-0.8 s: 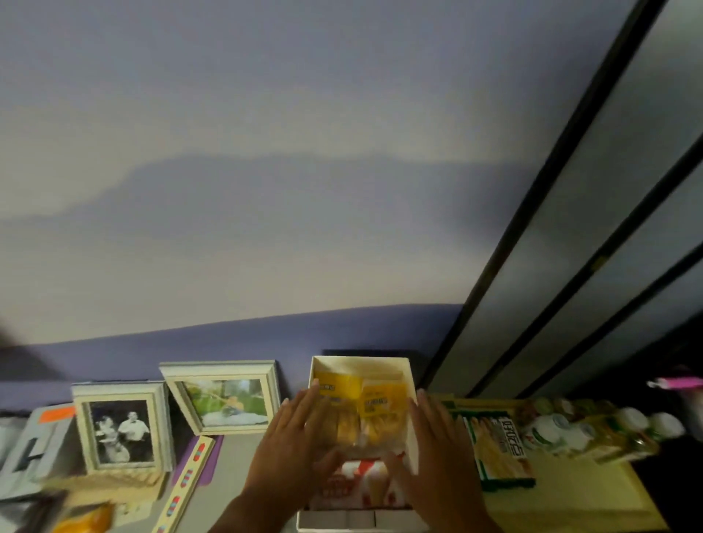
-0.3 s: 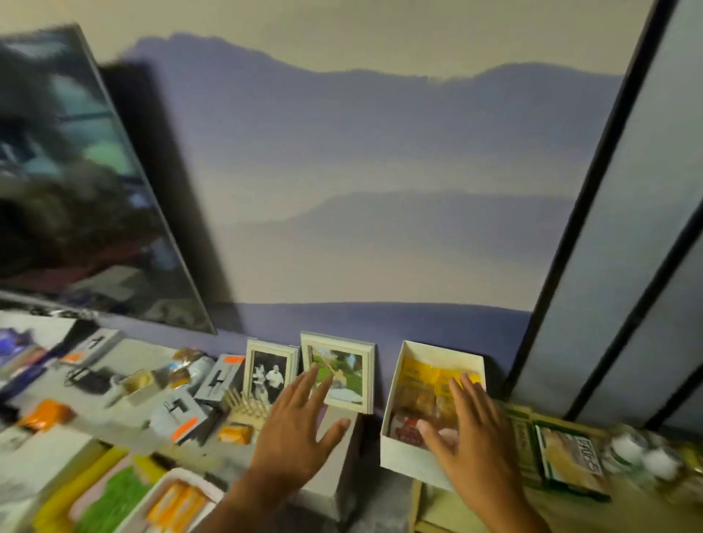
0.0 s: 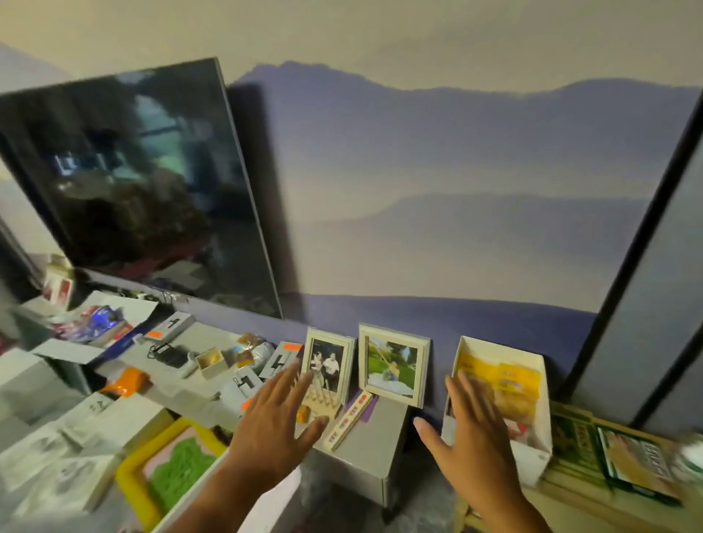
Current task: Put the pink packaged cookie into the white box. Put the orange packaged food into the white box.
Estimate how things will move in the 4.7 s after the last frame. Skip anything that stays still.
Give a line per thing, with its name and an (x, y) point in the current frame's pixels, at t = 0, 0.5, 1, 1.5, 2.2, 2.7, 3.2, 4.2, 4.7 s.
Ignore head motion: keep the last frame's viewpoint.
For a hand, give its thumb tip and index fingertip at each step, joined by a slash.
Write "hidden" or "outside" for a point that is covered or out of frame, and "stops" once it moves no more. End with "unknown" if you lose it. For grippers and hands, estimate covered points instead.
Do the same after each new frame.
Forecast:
orange snack packet: (239, 465) (239, 465) (239, 465) (239, 465) (234, 457) (234, 396) (394, 400) (485, 359) (485, 367)
orange snack packet: (255, 475) (255, 475) (255, 475) (255, 475) (247, 480) (257, 424) (424, 423) (518, 372) (510, 379)
left hand: (328, 415)/(312, 363) (38, 483)/(64, 418) (148, 451)/(167, 416) (219, 486)/(240, 452) (219, 474)/(243, 445) (219, 419)/(253, 370) (384, 443)/(409, 374) (499, 369)/(483, 349) (493, 374)/(479, 341)
right hand: (418, 418)/(447, 372) (116, 479)/(180, 416) (182, 469)/(236, 430) (227, 489)/(259, 460) (226, 483)/(254, 460) (229, 413)/(278, 390) (389, 439)/(443, 377) (505, 382)/(517, 352) (499, 377)/(513, 356)

